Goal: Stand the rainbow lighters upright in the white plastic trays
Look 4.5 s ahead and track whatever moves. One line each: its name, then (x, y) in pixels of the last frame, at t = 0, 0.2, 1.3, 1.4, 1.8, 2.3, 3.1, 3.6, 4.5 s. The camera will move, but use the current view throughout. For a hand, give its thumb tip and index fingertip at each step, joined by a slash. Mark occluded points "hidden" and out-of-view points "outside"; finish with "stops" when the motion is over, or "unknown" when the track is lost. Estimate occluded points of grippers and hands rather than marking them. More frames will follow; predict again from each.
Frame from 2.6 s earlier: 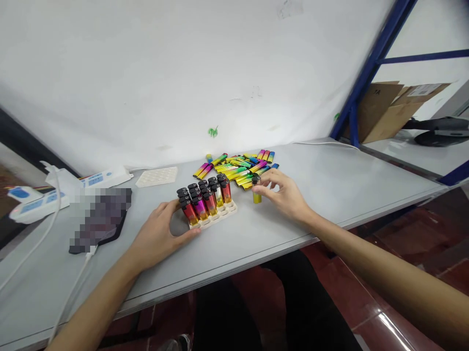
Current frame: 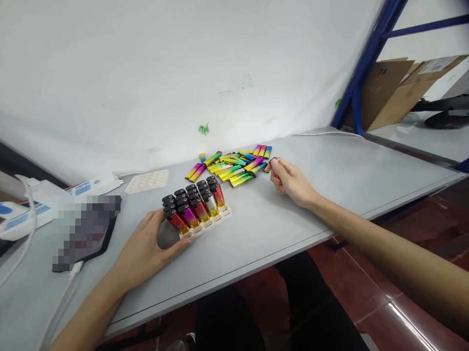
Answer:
red-gold lighter: (275, 170) (279, 174) (280, 176) (281, 175) (255, 183) (223, 199) stops
right hand: (272, 159)/(271, 173) (277, 155)/(277, 182) (278, 162)/(282, 182) (279, 159)/(277, 181) (251, 185)/(253, 181) (221, 201)/(225, 193) (256, 169)/(255, 171) (262, 175)/(265, 171) unknown

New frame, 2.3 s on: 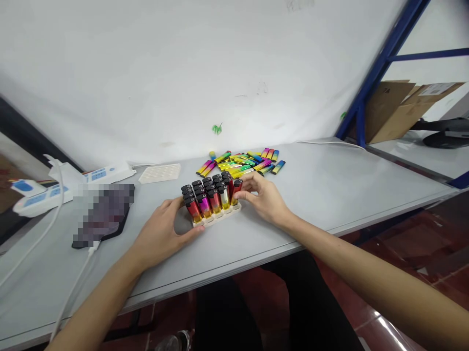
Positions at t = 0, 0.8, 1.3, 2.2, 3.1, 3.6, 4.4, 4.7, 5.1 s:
blue-gold lighter: (267, 169) (266, 170) (271, 172) hidden (275, 173) (273, 172) (192, 216) (194, 215) (194, 213)
right hand: (234, 194)/(237, 187) (265, 168)/(263, 170) (270, 175)/(272, 172) unknown

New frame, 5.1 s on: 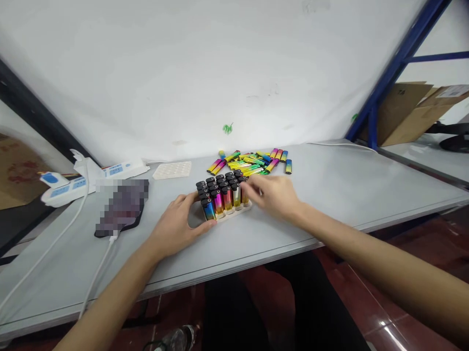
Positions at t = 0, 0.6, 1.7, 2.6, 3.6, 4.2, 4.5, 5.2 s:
green-gold lighter: (262, 179) (262, 179) (283, 174) (286, 171) (263, 193) (218, 206) stops
left hand: (214, 220)/(206, 195) (211, 218)/(202, 201) (210, 218)/(200, 204) (210, 217)/(199, 205) (213, 220)/(204, 199) stops
right hand: (243, 185)/(251, 194) (273, 178)/(275, 178) (284, 157)/(273, 168) (285, 156)/(291, 178) (263, 185)/(266, 190) (220, 205)/(223, 202) (221, 208)/(239, 211) (267, 164)/(273, 167)

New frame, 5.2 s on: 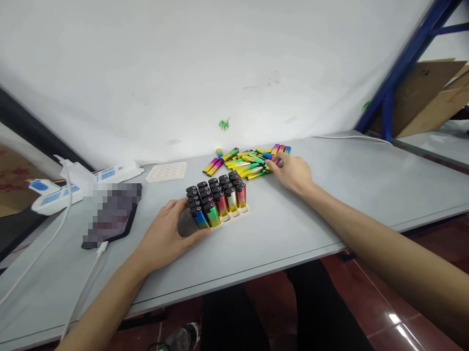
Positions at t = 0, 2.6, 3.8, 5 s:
magenta-gold lighter: (274, 161) (278, 170) (236, 208) (223, 210)
right hand: (267, 163)/(274, 166) (276, 155)/(280, 178) (233, 209)/(234, 202) (287, 154)/(293, 153)

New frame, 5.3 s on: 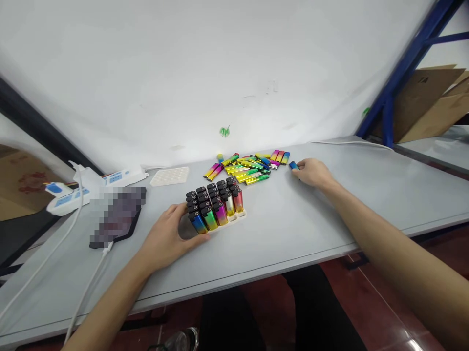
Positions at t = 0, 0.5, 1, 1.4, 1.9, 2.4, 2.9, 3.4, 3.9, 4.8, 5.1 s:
blue-gold lighter: (295, 168) (286, 167) (284, 174) (283, 174) (277, 173) (259, 192) (241, 208) (239, 204) (247, 207) stops
blue-gold lighter: (286, 158) (286, 158) (286, 158) (286, 158) (286, 158) (286, 158) (286, 158) (286, 158) (286, 158) (279, 170) (282, 162)
left hand: (208, 233)/(197, 208) (206, 232)/(195, 212) (206, 232)/(195, 213) (206, 232)/(194, 214) (207, 232)/(197, 209) (208, 233)/(198, 209) (209, 233)/(198, 205) (209, 233)/(198, 205) (209, 234)/(197, 209) (226, 215)/(217, 192) (226, 213)/(217, 189)
right hand: (295, 172)/(295, 172) (286, 151)/(281, 170) (281, 160)/(287, 179) (280, 161)/(286, 180) (273, 169)/(268, 171) (257, 187)/(246, 189) (230, 218)/(235, 206) (232, 210)/(245, 209) (262, 169)/(269, 185) (287, 169)/(285, 163) (278, 161)/(276, 165)

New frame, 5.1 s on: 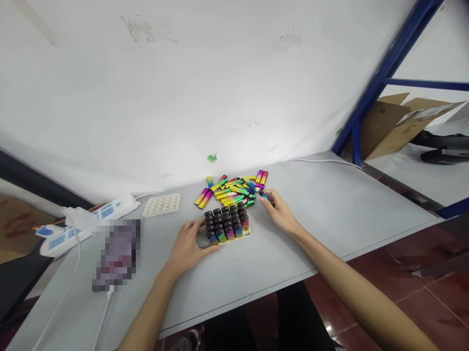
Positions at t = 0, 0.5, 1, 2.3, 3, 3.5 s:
blue-gold lighter: (265, 195) (272, 205) (276, 204) (252, 223) (247, 226) (247, 226)
right hand: (261, 198)/(260, 197) (274, 193)/(272, 213) (274, 192)/(277, 210) (254, 227)/(255, 218) (249, 226)/(255, 225) (268, 186)/(268, 184)

